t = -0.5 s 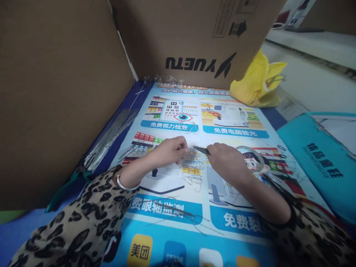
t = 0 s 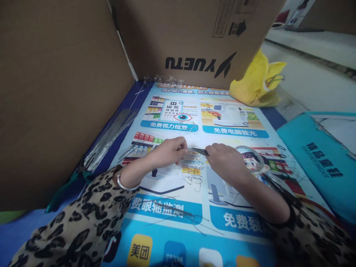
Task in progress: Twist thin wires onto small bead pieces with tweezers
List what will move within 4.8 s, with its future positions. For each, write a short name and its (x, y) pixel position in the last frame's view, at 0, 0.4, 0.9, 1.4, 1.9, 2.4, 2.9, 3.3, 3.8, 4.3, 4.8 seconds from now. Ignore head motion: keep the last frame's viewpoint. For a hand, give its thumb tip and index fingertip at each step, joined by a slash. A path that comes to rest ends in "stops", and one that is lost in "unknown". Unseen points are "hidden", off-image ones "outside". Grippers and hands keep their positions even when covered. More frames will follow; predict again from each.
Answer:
dark metal plier-like tweezers: (203, 151) (203, 151) (203, 152) (210, 147) (203, 150) (203, 151) (203, 152) stops
left hand: (187, 151)/(186, 153) (191, 155)/(190, 158) (194, 157)/(190, 160) (189, 149)/(187, 153) (187, 151)/(189, 154) (188, 151)/(190, 155) (189, 151)/(188, 156) (190, 151)/(188, 157) (190, 151)/(188, 157) (189, 154)/(188, 159) (189, 155)/(188, 159)

